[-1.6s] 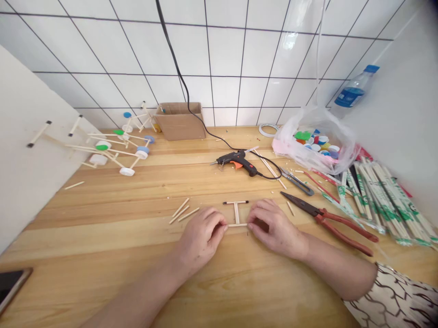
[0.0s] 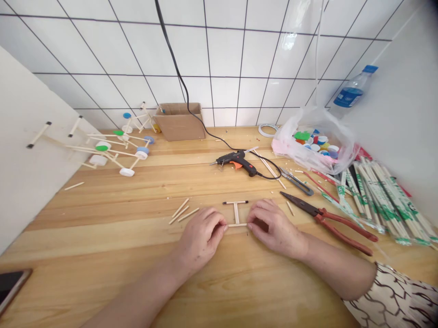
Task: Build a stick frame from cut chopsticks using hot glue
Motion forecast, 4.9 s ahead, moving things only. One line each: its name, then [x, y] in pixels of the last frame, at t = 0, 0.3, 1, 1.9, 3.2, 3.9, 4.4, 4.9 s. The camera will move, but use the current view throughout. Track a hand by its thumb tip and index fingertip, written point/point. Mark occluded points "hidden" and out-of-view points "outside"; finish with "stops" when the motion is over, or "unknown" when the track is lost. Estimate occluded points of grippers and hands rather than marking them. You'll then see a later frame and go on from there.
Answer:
left hand: [224, 223]/[225, 230] [224, 223]/[225, 230] [224, 223]/[225, 230] [224, 223]/[225, 229] [224, 223]/[225, 229] [224, 223]/[226, 228] [228, 226]/[236, 216] [233, 228]/[243, 221]

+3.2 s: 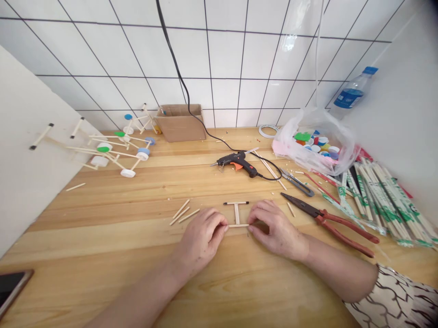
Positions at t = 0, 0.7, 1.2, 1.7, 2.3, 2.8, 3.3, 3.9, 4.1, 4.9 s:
left hand: [224, 224]/[225, 230] [225, 224]/[226, 229] [229, 227]/[237, 217] [233, 229]/[244, 222] [236, 224]/[244, 225] [236, 223]/[243, 223] [237, 222]/[243, 222] [236, 221]/[243, 222] [237, 222]/[243, 222] [230, 219]/[236, 214]

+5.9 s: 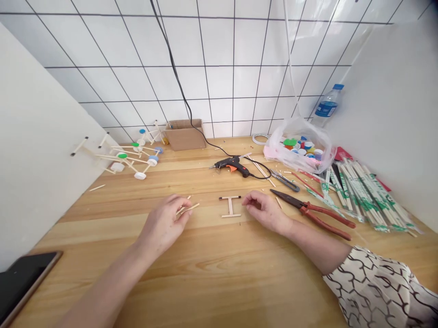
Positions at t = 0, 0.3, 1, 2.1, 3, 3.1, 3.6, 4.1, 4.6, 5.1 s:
cut chopstick piece: [191, 208] [190, 209] [190, 209] [214, 230] [222, 228] stops
left hand: [190, 209]/[192, 210] [184, 212]/[184, 213] [181, 214]/[181, 217] [202, 238]/[203, 246] [218, 230]/[214, 242] [219, 229]/[214, 242] [219, 227]/[215, 240] [219, 226]/[215, 240] [217, 220]/[208, 234] [187, 214]/[183, 223]

